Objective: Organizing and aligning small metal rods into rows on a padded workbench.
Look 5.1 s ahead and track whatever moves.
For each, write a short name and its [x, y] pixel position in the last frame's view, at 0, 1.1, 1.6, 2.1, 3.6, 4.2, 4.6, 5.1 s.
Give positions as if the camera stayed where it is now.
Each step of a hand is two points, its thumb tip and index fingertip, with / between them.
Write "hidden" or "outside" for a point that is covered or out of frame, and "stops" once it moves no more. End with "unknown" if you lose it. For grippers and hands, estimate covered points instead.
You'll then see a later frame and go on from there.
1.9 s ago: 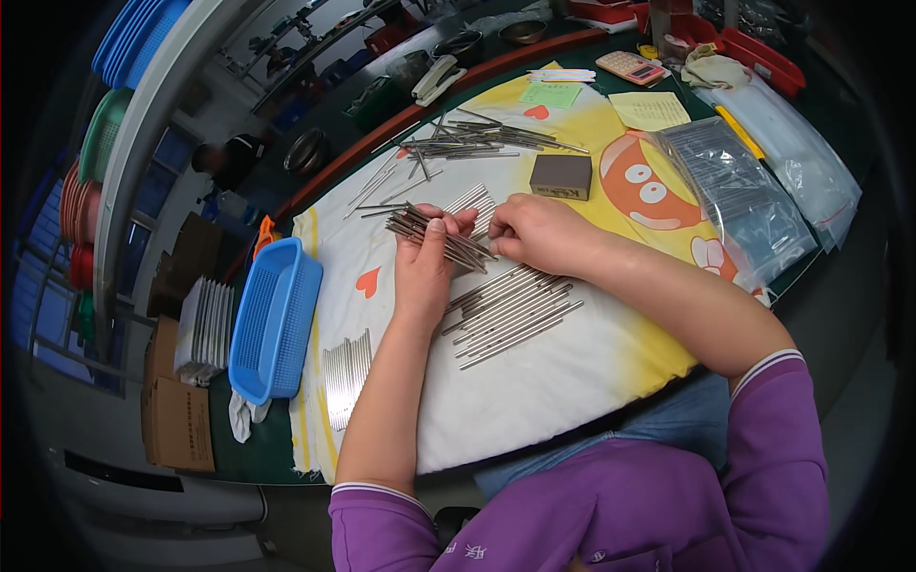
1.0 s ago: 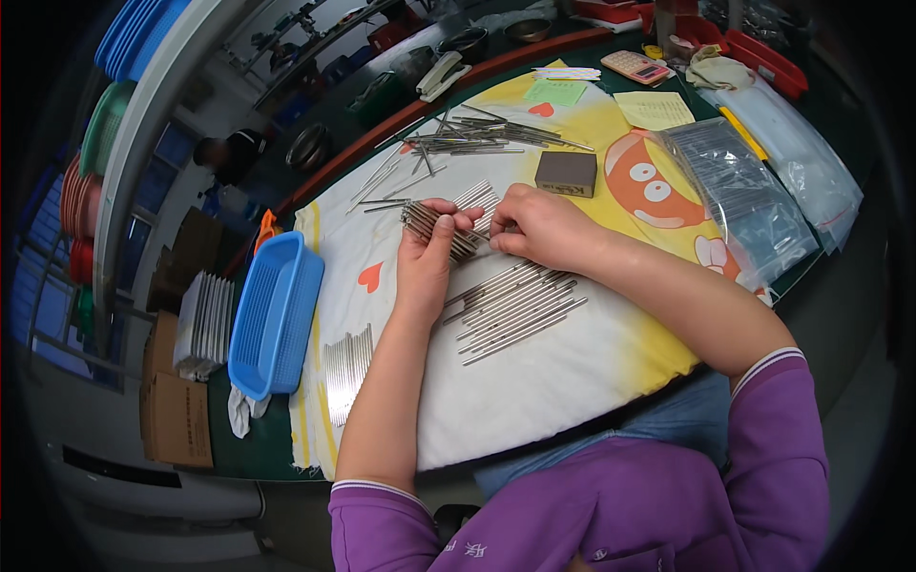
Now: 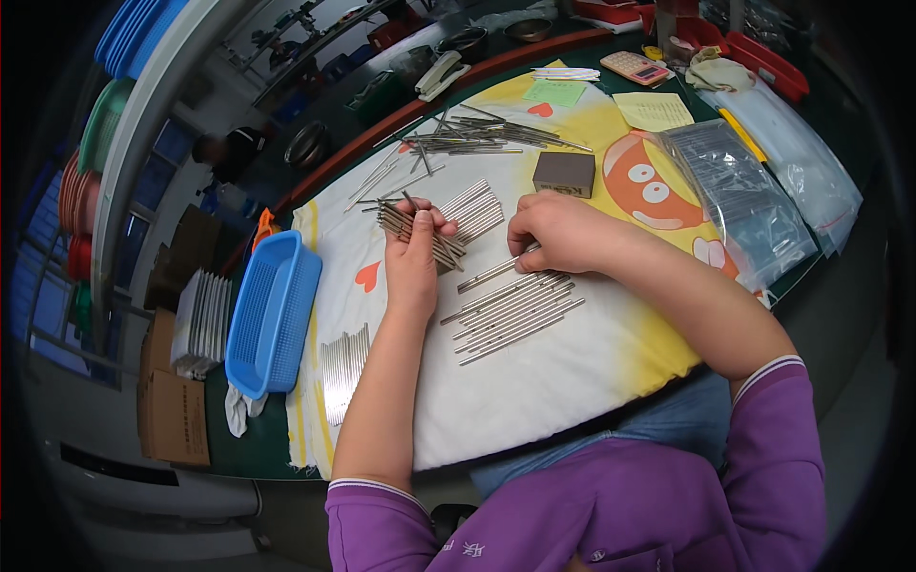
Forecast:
bundle of metal rods: [422, 236] [423, 234] [430, 233] [432, 233] [433, 235] [440, 233] [459, 225] [427, 231]
left hand: [421, 210]/[426, 204] [420, 208]/[423, 201] [435, 211]/[438, 199] [429, 208]/[437, 206] [447, 212]/[444, 198] [458, 217]/[460, 213] [484, 230]/[480, 213] [427, 205]/[425, 192]
right hand: [525, 264]/[523, 248] [545, 274]/[542, 262] [521, 213]/[528, 214] [517, 262]/[515, 247] [535, 260]/[523, 233] [537, 261]/[538, 249] [503, 214]/[496, 198] [537, 307]/[536, 291]

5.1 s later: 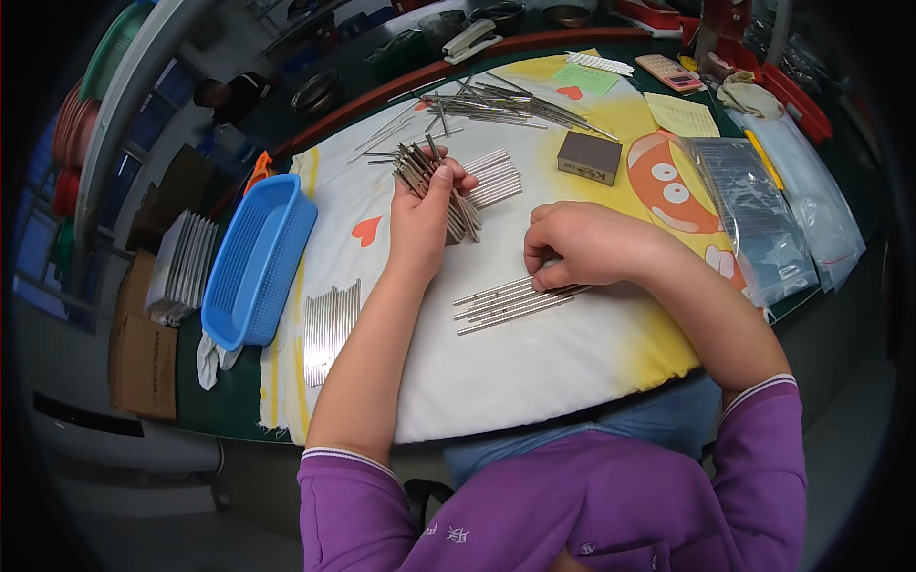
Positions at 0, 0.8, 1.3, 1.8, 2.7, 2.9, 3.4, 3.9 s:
bundle of metal rods: [438, 192] [451, 200] [450, 200] [440, 199] [448, 212] [445, 197] [453, 202] [454, 198]
left hand: [444, 164]/[442, 151] [456, 167]/[461, 155] [459, 176]/[458, 161] [454, 183]/[451, 170] [457, 191]/[458, 179] [445, 164]/[444, 157] [467, 180]/[465, 166] [469, 175]/[467, 163]
right hand: [543, 287]/[543, 271] [513, 204]/[522, 198] [533, 269]/[532, 258] [516, 271]/[508, 260] [490, 220]/[488, 209] [548, 210]/[546, 192] [548, 284]/[546, 272] [559, 269]/[554, 256]

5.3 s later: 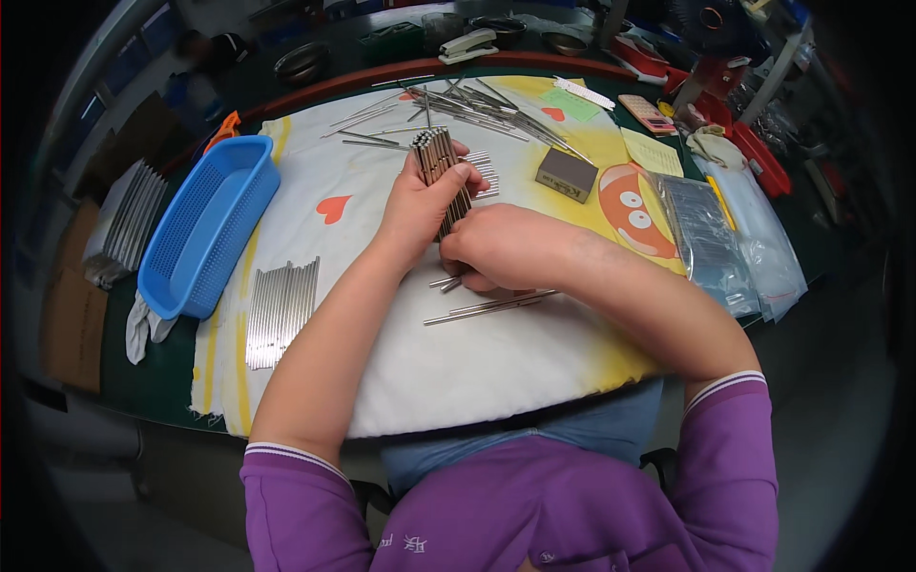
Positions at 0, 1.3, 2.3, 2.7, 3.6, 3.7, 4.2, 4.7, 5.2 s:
loose row of metal rods: [484, 300] [470, 269] hidden hidden hidden hidden hidden hidden hidden
few metal rods: hidden [526, 234] [563, 146] [555, 164] [521, 172] [521, 170] [520, 173] [529, 160] [576, 92]
left hand: [464, 165]/[459, 153] [467, 164]/[462, 152] [483, 180]/[481, 170] [474, 183]/[466, 167] [472, 185]/[462, 167] [471, 186]/[462, 167] [471, 184]/[460, 168] [470, 182]/[458, 168] [470, 188]/[465, 175]
right hand: [476, 278]/[463, 265] [533, 258]/[525, 233] [539, 133]/[538, 141] [541, 130]/[520, 144] [491, 163]/[479, 163] [490, 163]/[479, 161] [488, 164]/[477, 156] [500, 143]/[491, 140] [583, 99]/[583, 97]

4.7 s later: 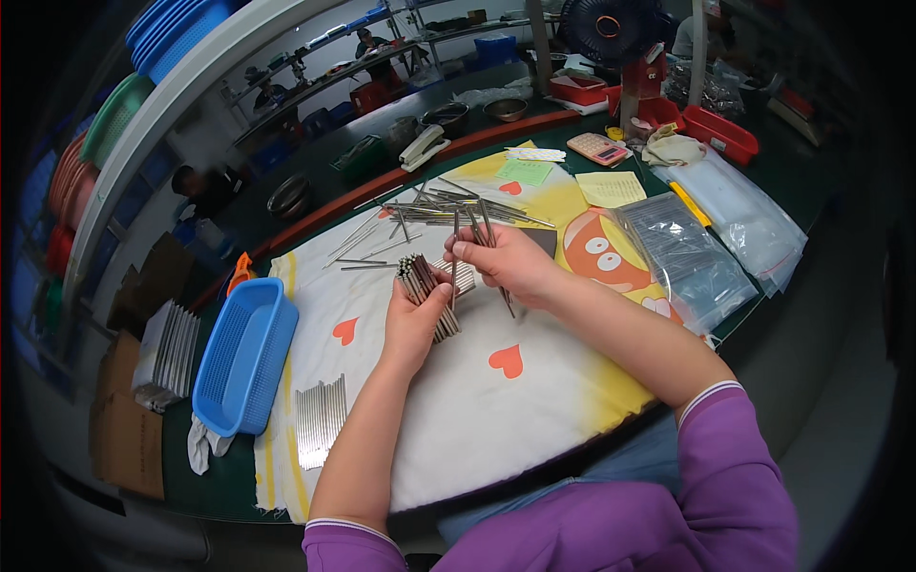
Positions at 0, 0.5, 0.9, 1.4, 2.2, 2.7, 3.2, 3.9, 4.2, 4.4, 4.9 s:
bundle of metal rods: [426, 296] [431, 300] [433, 302] [417, 297] [436, 313] [452, 318] [453, 336] [463, 365] [467, 372] [462, 346] [460, 355]
few metal rods: [487, 250] [526, 155] hidden hidden hidden hidden hidden hidden hidden hidden hidden
left hand: [446, 284]/[434, 275] [447, 290]/[442, 278] [449, 295]/[443, 282] [434, 292]/[433, 275] [470, 335]/[464, 306] [404, 309]/[438, 312] [454, 306]/[450, 290] [459, 377]/[426, 343] [477, 394]/[444, 353] [461, 350]/[430, 318] [469, 376]/[432, 340]
right hand: [456, 246]/[451, 243] [535, 160]/[535, 158] [492, 126]/[495, 133] [418, 266]/[404, 261] [421, 343]/[423, 325] [417, 331]/[423, 312] [446, 348]/[449, 347] [475, 394]/[448, 343] [489, 391]/[461, 348] [472, 348]/[447, 311] [482, 364]/[460, 320]

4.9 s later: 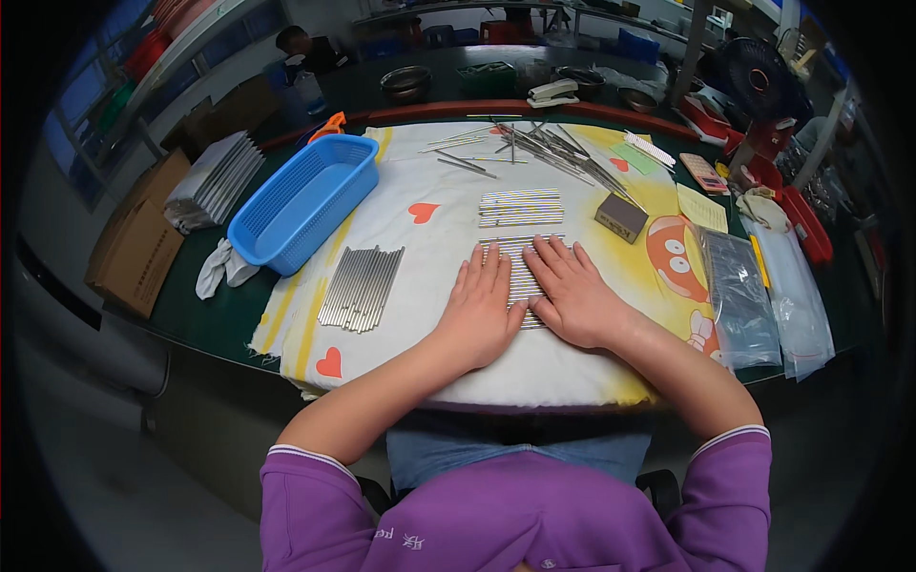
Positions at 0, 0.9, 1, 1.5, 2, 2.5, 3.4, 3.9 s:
bundle of metal rods: [521, 280] [524, 271] [522, 270] [511, 266] [508, 259] [549, 269] [541, 271] [535, 265]
left hand: [521, 302]/[501, 255] [522, 226]/[508, 191] [520, 229]/[508, 192] [513, 200]/[513, 176] [500, 210]/[498, 208] [531, 267]/[510, 272] [490, 290]/[481, 243] [494, 310]/[481, 251]
right hand: [537, 297]/[534, 250] [566, 260]/[572, 212] [555, 280]/[566, 226] [538, 327]/[515, 286] [544, 303]/[525, 272] [582, 265]/[557, 246] [484, 347]/[482, 284] [540, 342]/[513, 293]

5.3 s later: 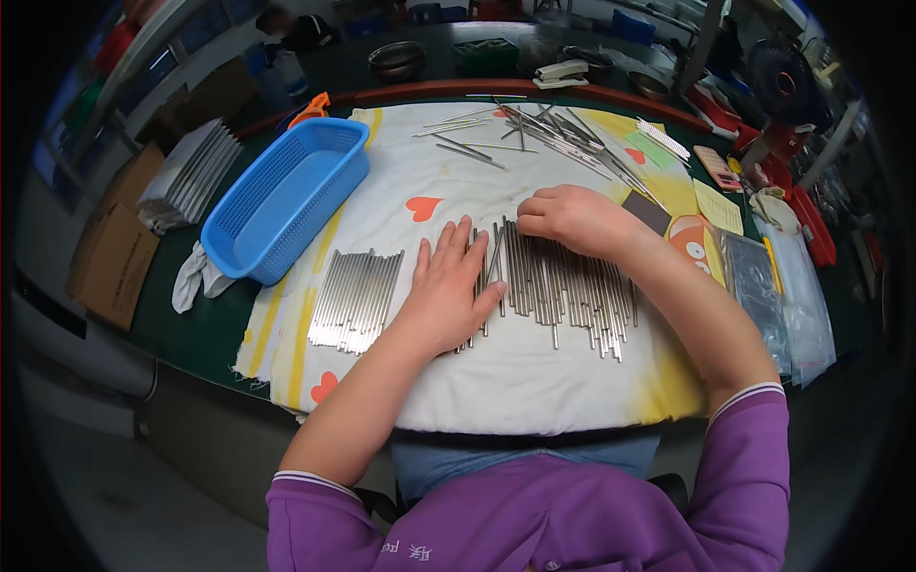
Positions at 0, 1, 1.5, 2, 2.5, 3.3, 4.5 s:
bundle of metal rods: [547, 283] [522, 296] [534, 297] [545, 285] [541, 294] [539, 290] [533, 301]
left hand: [484, 280]/[474, 230] [467, 369]/[426, 262] [466, 378]/[447, 282] [528, 381]/[548, 294] [576, 389]/[609, 324] [610, 385]/[648, 343] [605, 442]/[653, 380]
right hand: [541, 233]/[532, 230] [492, 161]/[450, 204] [519, 126]/[465, 170] [581, 142]/[527, 170] [584, 158]/[529, 187] [642, 190]/[592, 205] [624, 166]/[564, 185]

